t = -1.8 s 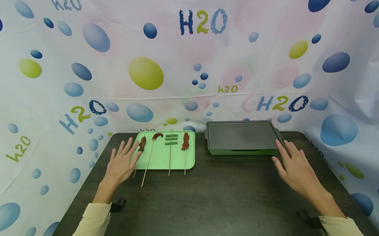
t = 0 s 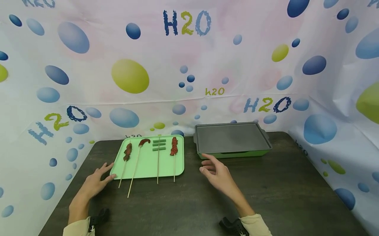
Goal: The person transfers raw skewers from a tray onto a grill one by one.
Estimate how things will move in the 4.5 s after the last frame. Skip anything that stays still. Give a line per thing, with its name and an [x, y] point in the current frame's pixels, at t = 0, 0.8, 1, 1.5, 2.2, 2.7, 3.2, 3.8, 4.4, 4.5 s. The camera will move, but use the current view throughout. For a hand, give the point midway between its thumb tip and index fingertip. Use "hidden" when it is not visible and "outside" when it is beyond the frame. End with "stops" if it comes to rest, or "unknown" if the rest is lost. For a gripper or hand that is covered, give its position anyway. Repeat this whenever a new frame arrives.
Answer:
red meat skewer: [174, 151] [174, 151] [174, 151] [174, 151] [173, 149] [173, 149] [182, 144] [200, 137] [206, 138] [206, 138]
right hand: [200, 162] [184, 169] [181, 171] [176, 172] [173, 169] [176, 171] [188, 170] [204, 162] [212, 160] [212, 160]

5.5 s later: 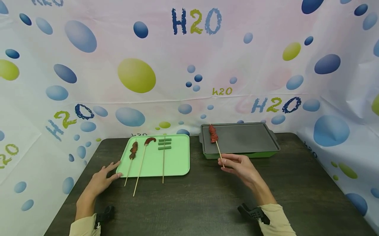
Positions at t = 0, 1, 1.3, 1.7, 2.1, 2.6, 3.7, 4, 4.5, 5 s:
green vegetable skewer: [164, 148] [164, 148] [164, 148] [164, 148] [164, 148] [164, 148] [164, 148] [164, 148] [169, 144] [181, 140]
right hand: [221, 159] [208, 159] [196, 166] [186, 172] [178, 170] [168, 169] [162, 170] [164, 171] [170, 172] [184, 172]

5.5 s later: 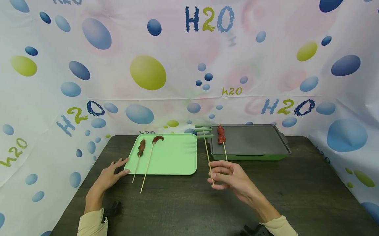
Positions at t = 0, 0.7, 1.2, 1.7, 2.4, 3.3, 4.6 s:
green vegetable skewer: [205, 136] [231, 130] [237, 133] [237, 136] stops
right hand: [210, 170] [237, 162] [244, 161] [244, 161] [247, 158] [224, 163] [169, 175]

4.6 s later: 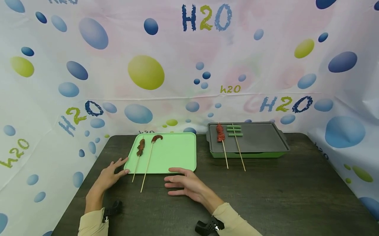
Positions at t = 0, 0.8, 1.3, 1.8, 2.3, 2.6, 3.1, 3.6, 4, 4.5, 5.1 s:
curled octopus tentacle skewer: [150, 153] [150, 153] [150, 153] [150, 154] [152, 150] [157, 151] [166, 150] [178, 148] [195, 142] [212, 136] [234, 131]
right hand: [169, 174] [149, 176] [145, 173] [145, 176] [148, 175] [154, 176] [165, 177] [181, 177] [200, 172] [218, 165] [241, 157]

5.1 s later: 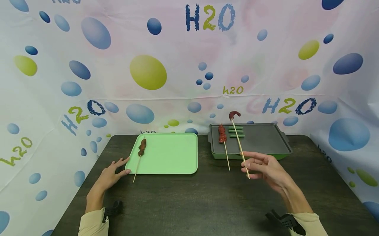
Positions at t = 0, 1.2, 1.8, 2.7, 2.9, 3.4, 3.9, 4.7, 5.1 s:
curled octopus tentacle skewer: [236, 132] [254, 141] stops
right hand: [243, 159] [263, 165] [263, 166] [251, 157] [242, 159] [222, 167] [201, 170] [162, 170] [151, 171]

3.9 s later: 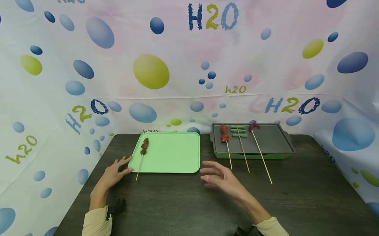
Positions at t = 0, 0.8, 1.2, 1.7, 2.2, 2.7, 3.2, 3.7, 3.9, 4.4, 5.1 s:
brown meat skewer: [143, 151] [143, 151] [143, 151] [143, 151] [144, 151] [143, 151] [147, 150] [158, 148] [161, 149] [174, 146] [196, 142]
right hand: [203, 169] [164, 168] [153, 169] [144, 170] [139, 169] [138, 171] [145, 172] [157, 172] [161, 173] [175, 173] [201, 172]

